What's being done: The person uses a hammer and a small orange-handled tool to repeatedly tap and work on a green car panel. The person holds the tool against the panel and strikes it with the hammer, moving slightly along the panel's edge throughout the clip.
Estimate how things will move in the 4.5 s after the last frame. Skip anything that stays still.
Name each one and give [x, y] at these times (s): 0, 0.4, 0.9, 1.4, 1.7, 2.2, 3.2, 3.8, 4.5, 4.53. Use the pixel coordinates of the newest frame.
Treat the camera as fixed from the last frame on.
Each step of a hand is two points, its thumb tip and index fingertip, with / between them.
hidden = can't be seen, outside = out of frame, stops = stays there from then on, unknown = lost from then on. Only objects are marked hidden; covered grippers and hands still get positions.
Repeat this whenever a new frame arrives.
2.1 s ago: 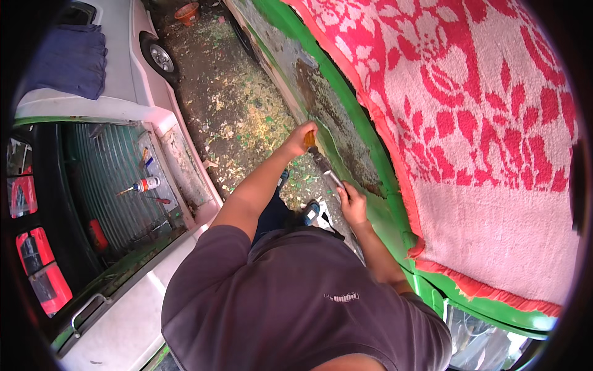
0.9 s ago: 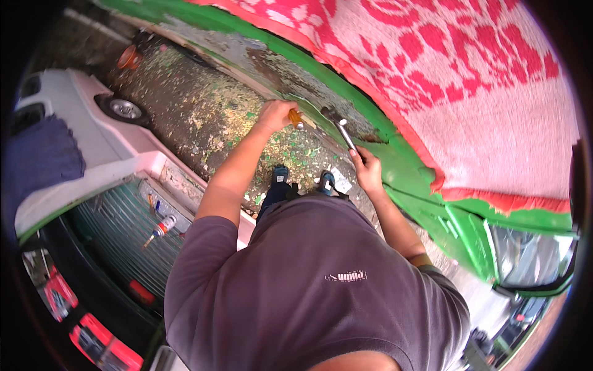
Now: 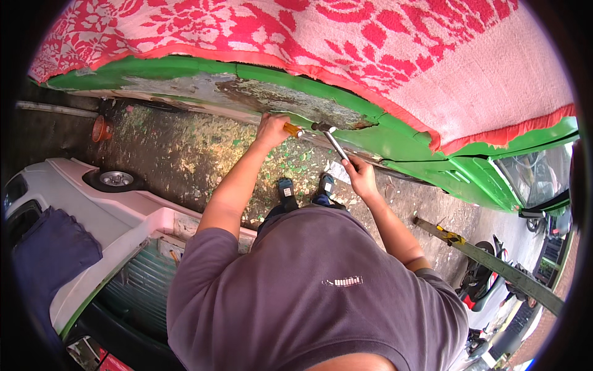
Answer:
metal hammer: [335, 145] [332, 143] [337, 145] [336, 152] [346, 163] [333, 161] [340, 155] [346, 169] [343, 159] [344, 159]
orange-handled screwdriver: [290, 129] [285, 129] [295, 133] [299, 134] [300, 133] [294, 134] [297, 142] [300, 138] stops
left hand: [299, 128]/[285, 126] [291, 122]/[281, 126] [290, 135]/[289, 127] [294, 136]/[293, 126] [294, 135]/[292, 126] [286, 136]/[286, 127] [292, 142]/[292, 136] [294, 135]/[294, 131] stops
right hand: [343, 161]/[346, 158] [341, 160]/[343, 158] [344, 162]/[346, 161] [342, 170]/[341, 172] [340, 178]/[333, 184] [330, 175]/[326, 184] [339, 171]/[335, 180] [340, 179]/[334, 188] [341, 175]/[338, 185] [341, 175]/[338, 184]

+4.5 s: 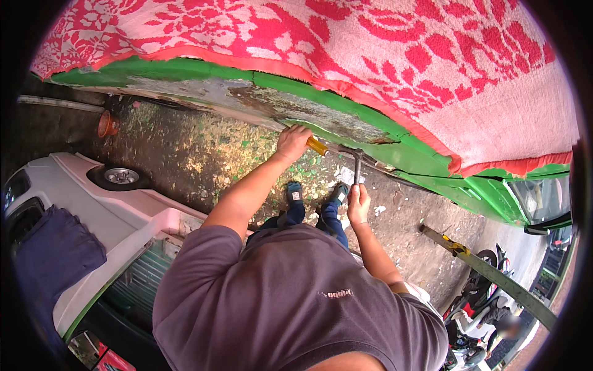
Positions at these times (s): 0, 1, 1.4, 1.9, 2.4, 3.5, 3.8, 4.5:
metal hammer: [358, 169] [345, 167] [359, 173] [349, 173] [354, 176] [359, 163] [358, 158] [349, 138]
orange-handled screwdriver: [313, 144] [312, 144] [314, 140] [315, 141] [316, 141] [298, 140] [279, 128] [258, 109]
left hand: [307, 141]/[309, 136] [306, 139]/[308, 135] [307, 138]/[307, 131] [307, 137]/[308, 132] [306, 139]/[307, 132] [301, 136]/[298, 133] [286, 129]/[284, 125] [270, 116]/[268, 113]
right hand: [355, 185]/[351, 194] [347, 183]/[345, 192] [352, 185]/[344, 194] [340, 181]/[334, 189] [344, 186]/[339, 195] [356, 178]/[352, 188] [357, 175]/[352, 186] [352, 156]/[351, 171]

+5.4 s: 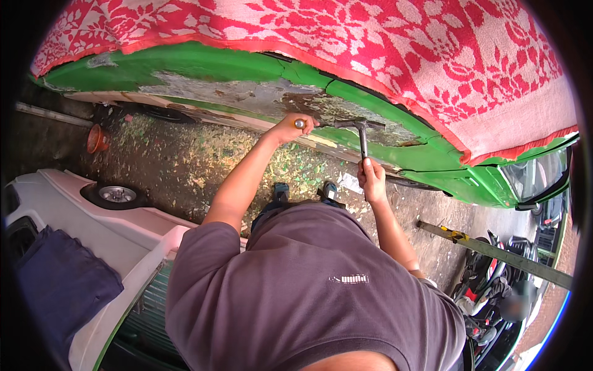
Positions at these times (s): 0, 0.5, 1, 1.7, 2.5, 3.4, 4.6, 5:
metal hammer: [363, 142] [367, 140] [368, 133] [342, 133] [336, 127] [374, 132] [334, 131] [342, 132]
orange-handled screwdriver: [300, 123] [283, 126] [289, 129] [302, 120] [297, 121] [308, 149] [304, 121] [303, 129]
left hand: [308, 132]/[303, 132] [291, 133]/[295, 129] [296, 134]/[298, 132] [308, 129]/[308, 126] [304, 129]/[307, 123] [315, 144]/[314, 142] [312, 125]/[309, 126] [313, 130]/[310, 129]
right hand: [366, 158]/[362, 174] [368, 157]/[363, 172] [372, 151]/[367, 166] [351, 159]/[352, 147] [357, 147]/[348, 129] [385, 153]/[382, 136] [358, 156]/[350, 136] [358, 156]/[353, 134]

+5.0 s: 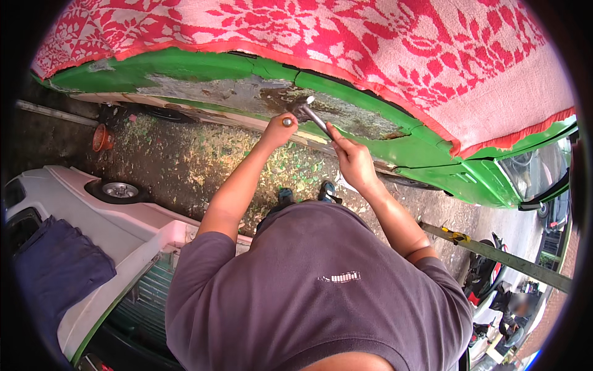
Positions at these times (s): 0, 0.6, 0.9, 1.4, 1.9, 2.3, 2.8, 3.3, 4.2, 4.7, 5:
metal hammer: [317, 121] [340, 116] [339, 113] [338, 121] [330, 131] [327, 137] [328, 131] [327, 128] [345, 130] [333, 117] [327, 113]
orange-handled screwdriver: [287, 122] [290, 159] [281, 140] [268, 121] [277, 123] [282, 124] [280, 124] [276, 121] [277, 114] [295, 112] [296, 111]
left hand: [297, 122]/[295, 122] [295, 159]/[296, 153] [291, 137]/[289, 135] [281, 120]/[280, 117] [285, 125]/[284, 126] [294, 122]/[291, 126] [291, 127]/[289, 127] [286, 122]/[287, 121] [291, 115]/[287, 116] [307, 113]/[301, 116] [307, 113]/[303, 116]
right hand: [334, 144]/[327, 123] [352, 141]/[350, 122] [352, 137]/[350, 118] [347, 144]/[350, 135] [325, 146]/[335, 158] [323, 152]/[332, 163] [324, 145]/[332, 154] [324, 142]/[332, 150] [341, 148]/[347, 156] [342, 145]/[343, 124] [343, 140]/[339, 117]

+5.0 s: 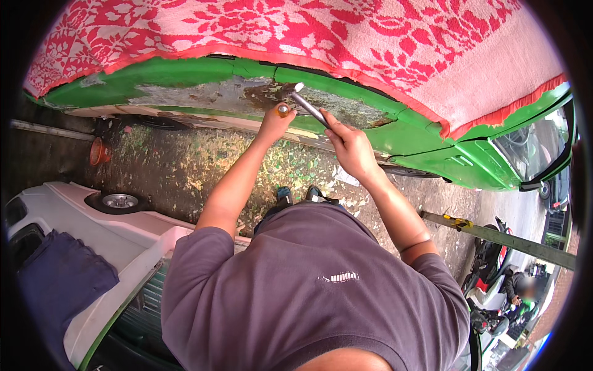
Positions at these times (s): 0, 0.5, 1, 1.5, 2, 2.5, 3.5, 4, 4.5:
metal hammer: [310, 109] [305, 111] [304, 115] [305, 121] [319, 126] [325, 120] [295, 117] [295, 121] [304, 117]
orange-handled screwdriver: [284, 110] [280, 111] [282, 112] [272, 120] [271, 138] [276, 140] [283, 112] [280, 114] [277, 112]
left hand: [295, 111]/[291, 115] [293, 115]/[289, 116] [293, 119]/[290, 118] [286, 124]/[282, 122] [282, 137]/[279, 135] [284, 141]/[282, 137] [290, 118]/[289, 117] stops
right hand: [328, 133]/[322, 112] [330, 131]/[322, 111] [321, 140]/[316, 119] [316, 147]/[317, 125] [327, 153]/[332, 134] [330, 144]/[336, 125] [314, 143]/[307, 122] [312, 148]/[305, 127] [315, 141]/[315, 121]

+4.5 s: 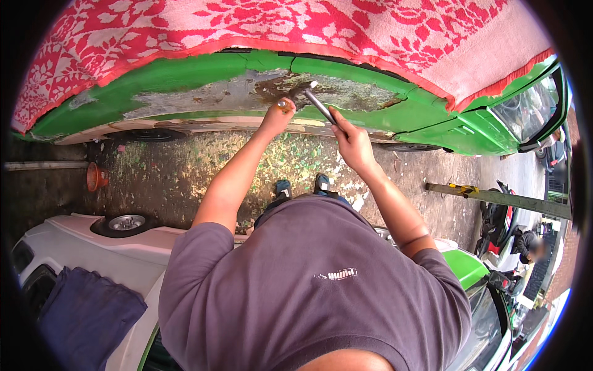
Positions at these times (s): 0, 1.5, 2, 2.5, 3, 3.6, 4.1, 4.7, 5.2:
metal hammer: [320, 107] [338, 102] [342, 105] [346, 108] [350, 111] [346, 111] [358, 108] stops
orange-handled screwdriver: [283, 106] [301, 142] [276, 107] [279, 115] [282, 107] [296, 109] [300, 102] [293, 99] [287, 97]
left hand: [294, 112]/[292, 110] [300, 142]/[304, 134] [289, 111]/[287, 110] [288, 120]/[287, 118] [291, 115]/[290, 114] [303, 116]/[300, 115] [306, 110]/[303, 108] [302, 105]/[300, 106] [299, 103]/[297, 104]
right hand: [334, 129]/[332, 109] [347, 126]/[350, 112] unknown

